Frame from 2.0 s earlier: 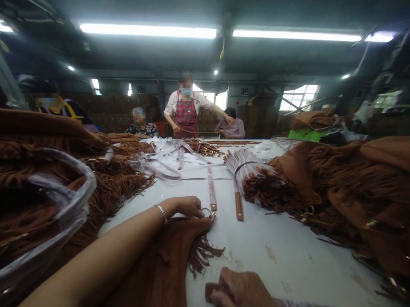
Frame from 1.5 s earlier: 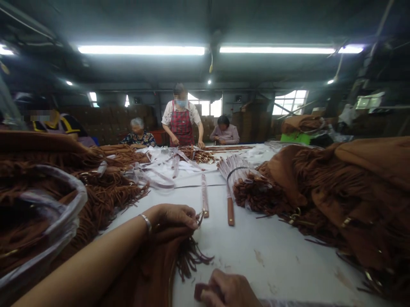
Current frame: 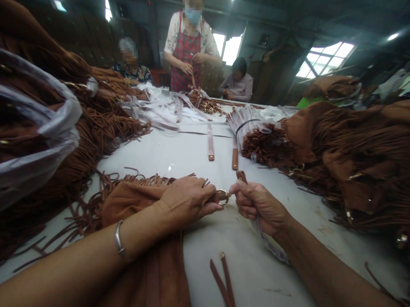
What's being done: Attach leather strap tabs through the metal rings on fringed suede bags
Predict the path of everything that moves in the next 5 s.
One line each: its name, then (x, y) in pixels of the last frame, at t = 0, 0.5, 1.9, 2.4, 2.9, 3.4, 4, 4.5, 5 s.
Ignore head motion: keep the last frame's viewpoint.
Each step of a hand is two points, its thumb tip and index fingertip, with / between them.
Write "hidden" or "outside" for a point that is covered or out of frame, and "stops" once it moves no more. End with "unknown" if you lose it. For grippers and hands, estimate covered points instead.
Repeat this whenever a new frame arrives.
brown fringed suede bag: (146, 247) (144, 230) (148, 256) (149, 259) (146, 263) (145, 266) (146, 267) (144, 274) (141, 279)
plastic-wrapped leather strap: (266, 237) (246, 209) (237, 199) (285, 241) (277, 244) (276, 247) (273, 246) (287, 251) (286, 257)
left hand: (220, 207)/(210, 198) (221, 207)/(209, 199) (224, 214)/(225, 204) (225, 216)/(229, 202) (223, 223)/(228, 205) (224, 220)/(223, 204) (227, 238)/(214, 220) (233, 247)/(217, 232) (231, 256)/(217, 233)
right hand: (235, 180)/(232, 191) (226, 189)/(225, 199) (238, 193)/(243, 208) (234, 194)/(238, 206) (233, 198)/(237, 211) (229, 207)/(232, 221) (236, 212)/(239, 224) (242, 226)/(247, 239) (242, 234)/(248, 251)

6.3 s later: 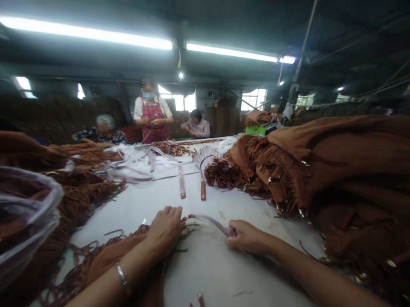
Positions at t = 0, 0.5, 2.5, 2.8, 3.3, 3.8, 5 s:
brown fringed suede bag: (125, 269) outside hidden outside (142, 279) (140, 269) (140, 267)
plastic-wrapped leather strap: (217, 223) (213, 257) (212, 217) (202, 221) (199, 215) (194, 214) (193, 215)
left hand: (185, 220)/(183, 215) (195, 193)/(199, 216) unknown
right hand: (230, 242)/(232, 237) (187, 216)/(190, 228) (204, 231)/(204, 237) (203, 231)/(205, 235) (206, 222)/(208, 234) (202, 222)/(205, 235) (200, 232)/(206, 246)

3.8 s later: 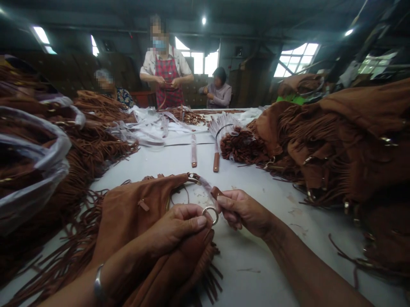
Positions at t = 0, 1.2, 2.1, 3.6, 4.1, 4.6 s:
brown fringed suede bag: (141, 235) (140, 233) (131, 237) hidden (136, 225) (141, 227)
left hand: (209, 221)/(210, 225) (212, 229)/(212, 237) (214, 230)/(212, 219) unknown
right hand: (217, 198)/(218, 212) (213, 208)/(218, 224) (210, 212)/(213, 218) (209, 216)/(209, 219) (208, 219)/(207, 219) (207, 227)/(207, 228)

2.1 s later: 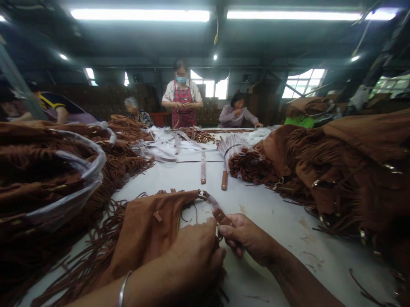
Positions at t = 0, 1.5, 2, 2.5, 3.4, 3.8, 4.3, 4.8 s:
brown fringed suede bag: (147, 243) hidden (153, 234) (156, 235) (155, 241) (155, 243) (154, 246) (156, 243)
plastic-wrapped leather strap: (213, 203) (213, 202) (215, 201) (221, 203) (230, 204) (234, 205) (229, 212) (236, 208)
right hand: (216, 226)/(219, 234) (215, 229)/(215, 234) (214, 233)/(214, 234) (213, 240)/(213, 242) (223, 236)/(220, 243) (227, 244)/(231, 254) (223, 249)/(234, 264) (234, 250)/(243, 261)

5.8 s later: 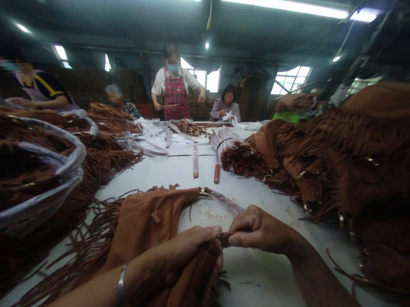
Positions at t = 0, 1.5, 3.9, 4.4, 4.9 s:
left hand: (219, 227)/(223, 263) (219, 243)/(224, 262) unknown
right hand: (230, 245)/(234, 250) (224, 248)/(231, 255) (307, 190)/(303, 188) outside outside

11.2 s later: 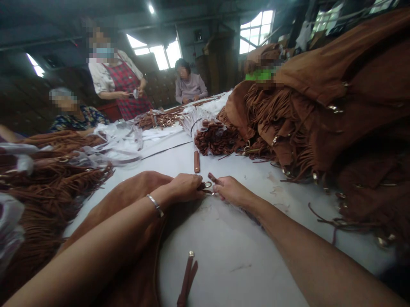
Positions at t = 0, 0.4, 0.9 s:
brown fringed suede bag: (125, 230) (91, 266) (94, 263)
plastic-wrapped leather strap: (250, 215) (240, 221) (238, 225)
left hand: (202, 193)/(198, 188) (185, 193)/(186, 195) (187, 198)/(189, 196)
right hand: (214, 189)/(215, 193) (200, 190)/(203, 200) (197, 197)/(204, 202)

